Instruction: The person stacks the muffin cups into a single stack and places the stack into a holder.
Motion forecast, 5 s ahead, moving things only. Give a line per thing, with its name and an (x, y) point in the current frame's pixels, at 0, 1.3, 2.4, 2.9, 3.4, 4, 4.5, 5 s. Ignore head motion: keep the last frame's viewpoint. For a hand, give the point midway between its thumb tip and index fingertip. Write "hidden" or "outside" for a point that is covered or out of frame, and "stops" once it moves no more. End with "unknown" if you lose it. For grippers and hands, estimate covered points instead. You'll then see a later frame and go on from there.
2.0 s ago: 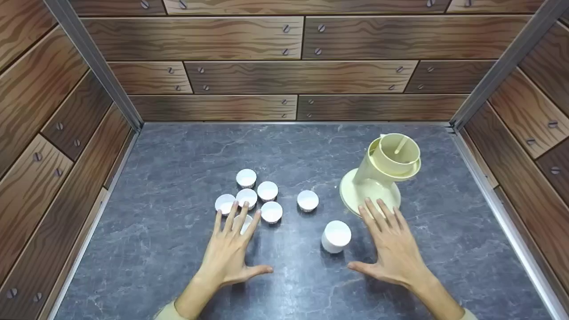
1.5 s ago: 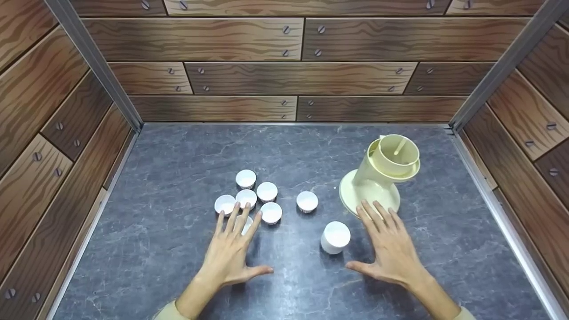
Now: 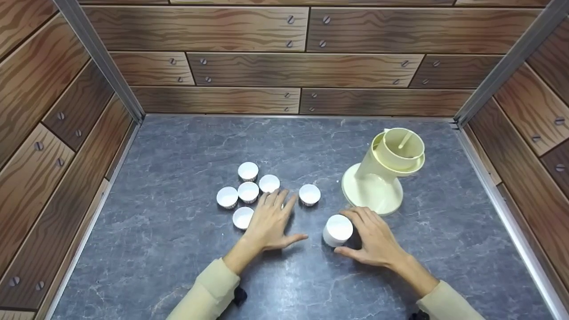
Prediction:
left hand: (309, 217) (316, 198) (316, 198) (316, 198) (316, 200) (314, 201) (313, 203) (313, 206)

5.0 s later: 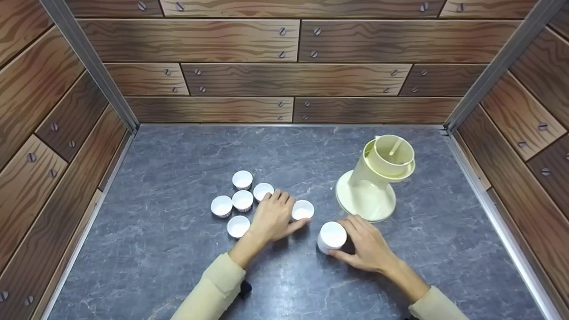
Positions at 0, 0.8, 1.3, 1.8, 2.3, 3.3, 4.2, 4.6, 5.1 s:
white paper muffin cup: (302, 211) (302, 220) (307, 224) (311, 227) (320, 229) (332, 231) stops
left hand: (307, 213) (307, 223) (312, 228) (317, 230) (324, 231) (336, 234) stops

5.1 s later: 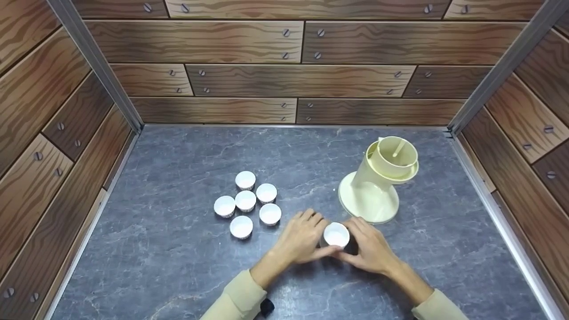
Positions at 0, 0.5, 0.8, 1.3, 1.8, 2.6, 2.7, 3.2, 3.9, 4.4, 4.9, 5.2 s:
left hand: (341, 237) (341, 237) (337, 237) (324, 231) (307, 226) (288, 217) (287, 216) (285, 217) (284, 216) (283, 219) (283, 221) (285, 223)

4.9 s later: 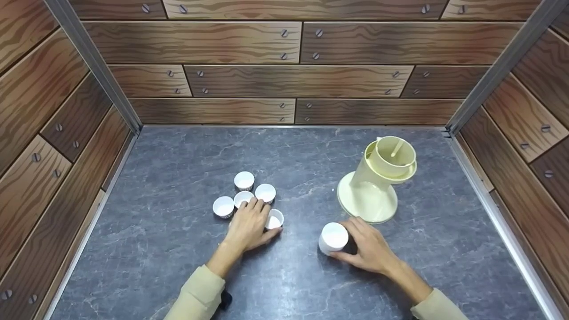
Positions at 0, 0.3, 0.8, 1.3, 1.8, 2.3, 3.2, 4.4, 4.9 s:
white paper muffin cup: (274, 220) (276, 221) (281, 223) (288, 225) (298, 231) (305, 232) (316, 232) (334, 233) (334, 234)
left hand: (282, 221) (284, 223) (290, 224) (297, 227) (307, 232) (315, 232) (327, 232) (345, 235) (346, 236)

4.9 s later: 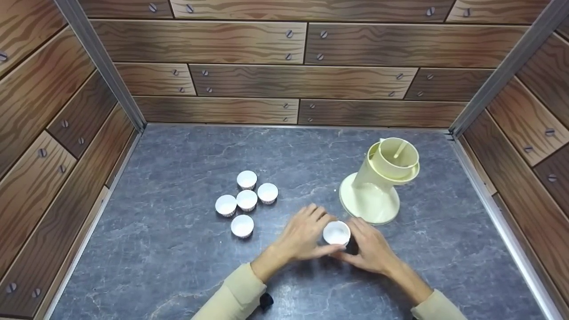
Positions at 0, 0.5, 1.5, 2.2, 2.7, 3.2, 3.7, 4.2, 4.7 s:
left hand: (347, 236) (347, 237) (345, 237) (341, 237) (332, 236) (315, 235) (299, 232) (280, 228) (264, 227)

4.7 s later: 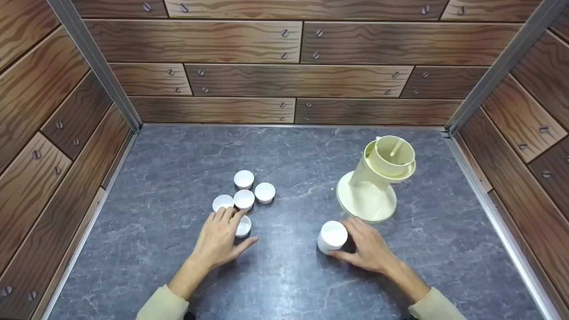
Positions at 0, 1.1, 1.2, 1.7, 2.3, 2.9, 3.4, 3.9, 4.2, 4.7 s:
white paper muffin cup: (242, 227) (241, 226) (241, 226) (241, 226) (243, 229) (257, 231) (265, 228) (277, 228) (284, 228) (297, 231)
left hand: (261, 226) (253, 225) (253, 225) (253, 226) (254, 230) (267, 232) (276, 230) (287, 229) (294, 229) (308, 231)

